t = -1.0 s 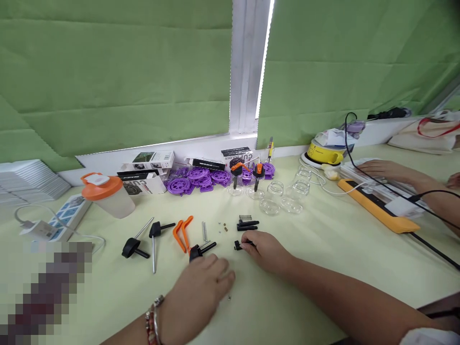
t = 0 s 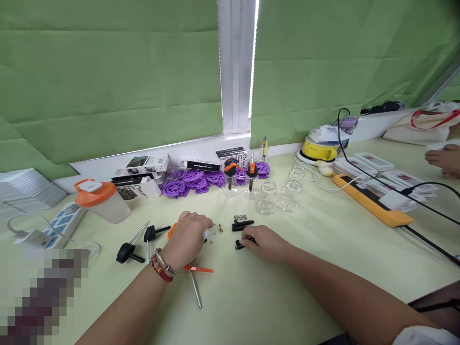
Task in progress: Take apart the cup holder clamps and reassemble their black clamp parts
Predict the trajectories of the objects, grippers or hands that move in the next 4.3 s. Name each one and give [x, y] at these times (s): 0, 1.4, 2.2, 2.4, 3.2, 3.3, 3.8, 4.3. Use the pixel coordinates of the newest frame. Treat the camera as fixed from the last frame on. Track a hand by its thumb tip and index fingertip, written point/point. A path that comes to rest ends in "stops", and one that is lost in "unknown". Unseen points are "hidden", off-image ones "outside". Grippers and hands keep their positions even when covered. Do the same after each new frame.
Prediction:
black plastic pump tube: [242, 243] [241, 238] [238, 230] stops
metal coil spring: hidden [232, 241] [235, 214] [235, 214] [237, 212] [237, 212] [240, 215] hidden
left hand: [198, 233]/[211, 237] [215, 246]/[225, 249] [223, 250]/[233, 249] [238, 253]/[243, 247] [240, 252]/[245, 240] [241, 251]/[246, 239] [241, 251]/[246, 239] [241, 249]/[247, 232]
right hand: [244, 240]/[244, 244] [237, 245]/[238, 241] [236, 215]/[233, 216] [234, 218]/[232, 217] [235, 210]/[236, 210] [236, 209]/[237, 209] [245, 212]/[244, 213] [236, 218]/[230, 214]

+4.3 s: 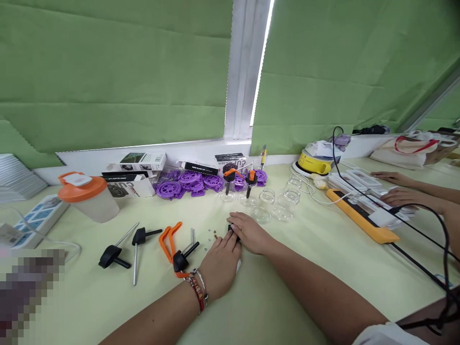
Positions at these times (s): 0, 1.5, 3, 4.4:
black pump head with metal spout: [180, 261] [188, 271] [193, 294] [204, 216]
orange trigger lever: [181, 275] [189, 308] [184, 287] [164, 234]
left hand: [237, 258]/[243, 240] [186, 281]/[190, 269] [190, 312]/[201, 291] [150, 247]/[160, 235]
right hand: [233, 225]/[226, 221] [214, 254]/[210, 256] [192, 241]/[191, 246] [206, 218]/[208, 214]

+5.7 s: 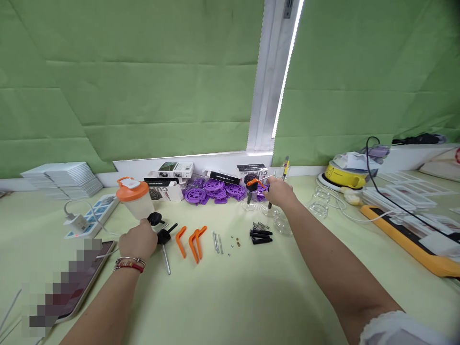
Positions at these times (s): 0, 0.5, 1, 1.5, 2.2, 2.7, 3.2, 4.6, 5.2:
black pump head with metal spout: [272, 187] [282, 175] [236, 255] [214, 255] [206, 250] [205, 248] [202, 244] stops
orange trigger lever: hidden [285, 176] [236, 254] [220, 248] [218, 248] [217, 246] [214, 242] [211, 239] [208, 226]
clear glass bottle: [270, 208] [271, 189] [253, 229] [217, 309] [208, 303] [206, 299] [204, 294] [205, 291] [230, 254]
black plastic pump tube: [270, 204] [260, 221] [245, 247] [217, 298] [207, 294] [206, 293] [204, 285] [205, 284] [223, 251]
left hand: [148, 233]/[148, 229] [153, 236]/[153, 234] [235, 273]/[231, 222] [224, 269]/[229, 249] [211, 246]/[218, 243] [209, 245]/[218, 241] [205, 239]/[213, 235] [200, 234]/[210, 234] [201, 230]/[206, 238]
right hand: [267, 191]/[269, 184] [276, 176]/[280, 168] [225, 271]/[225, 242] [243, 225]/[249, 236] [238, 232]/[239, 235] [239, 229]/[241, 236] [248, 248]/[246, 254] [234, 255]/[235, 252] [232, 257]/[233, 239]

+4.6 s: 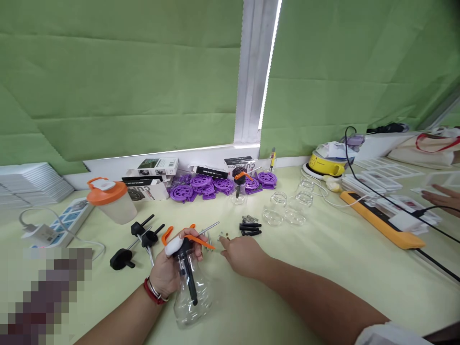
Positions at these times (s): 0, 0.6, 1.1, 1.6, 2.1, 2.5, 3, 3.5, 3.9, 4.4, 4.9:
black pump head with metal spout: [183, 246] [186, 246] [180, 246] [188, 253] [196, 260] [195, 258] [190, 250] stops
orange trigger lever: [198, 240] [195, 226] [187, 223] [196, 229] [206, 235] [204, 234] [196, 227] [199, 229] stops
clear glass bottle: [193, 296] [219, 253] [212, 250] [219, 249] [235, 268] [236, 269] [311, 235] [306, 231] [296, 220] stops
black plastic pump tube: [192, 288] [211, 251] [210, 247] [216, 250] [230, 267] [227, 265] [220, 252] [221, 255] stops
left hand: [185, 236]/[196, 234] [186, 232]/[193, 239] [179, 229]/[185, 243] unknown
right hand: [223, 252]/[225, 249] [220, 257]/[221, 237] [220, 272]/[212, 240] [226, 260]/[222, 225] [244, 298]/[231, 287] [240, 285]/[229, 245] [306, 245]/[319, 226] [299, 236]/[311, 218] [295, 229]/[297, 223] [270, 227]/[263, 222] [262, 227]/[255, 225]

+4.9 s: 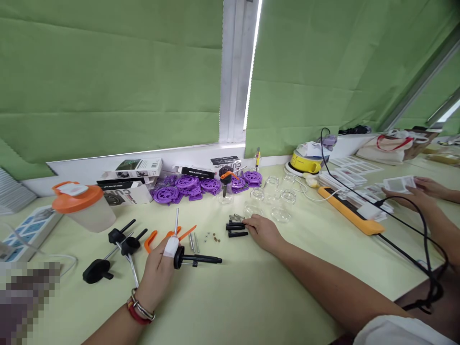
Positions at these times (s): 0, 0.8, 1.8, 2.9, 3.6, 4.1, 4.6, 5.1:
black pump head with metal spout: [178, 256] [177, 257] [177, 258] [178, 257] [177, 257] [178, 251] [186, 261] [191, 258]
orange trigger lever: [186, 233] [187, 233] [187, 233] [187, 233] [186, 233] [183, 237] [194, 289] [201, 282]
left hand: [178, 238]/[179, 254] [177, 239]/[181, 253] [177, 239]/[181, 255] [178, 239]/[182, 255] [177, 239]/[181, 253] [184, 262]/[175, 231] [199, 264]/[194, 252] [202, 259]/[200, 263]
right hand: [248, 224]/[241, 224] [251, 223]/[248, 229] [251, 222]/[244, 224] [251, 221]/[247, 222] [206, 249]/[213, 259] [201, 254]/[206, 273] [216, 255]/[209, 262] [215, 252]/[208, 246]

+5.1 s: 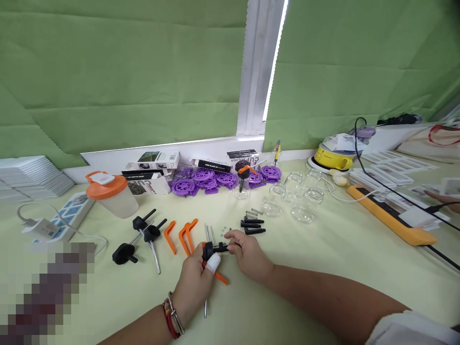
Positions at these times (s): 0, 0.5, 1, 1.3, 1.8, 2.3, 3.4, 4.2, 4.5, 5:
black pump head with metal spout: [208, 251] [208, 250] [207, 249] [207, 249] [207, 249] [207, 249] [209, 264] hidden hidden hidden
orange trigger lever: [218, 276] [219, 275] [218, 273] [218, 273] [217, 273] [218, 273] [214, 297] [214, 286] stops
black plastic pump tube: [226, 247] [224, 247] [225, 247] [225, 246] [225, 245] [226, 246] [245, 247] [247, 249] [246, 251] [249, 238]
left hand: [220, 253]/[217, 257] [219, 251]/[216, 256] [219, 251]/[215, 257] [219, 250]/[215, 255] [218, 250]/[214, 255] [218, 249]/[214, 256] [224, 258]/[225, 245] [218, 254]/[222, 260] [212, 252]/[219, 258] [212, 251]/[218, 260]
right hand: [232, 246]/[225, 240] [230, 246]/[225, 245] [231, 245]/[226, 245] [231, 245]/[225, 244] [231, 245]/[224, 243] [231, 245]/[225, 239] [247, 243]/[247, 251] [248, 251]/[249, 251] [242, 256]/[245, 253] [245, 243]/[242, 237]

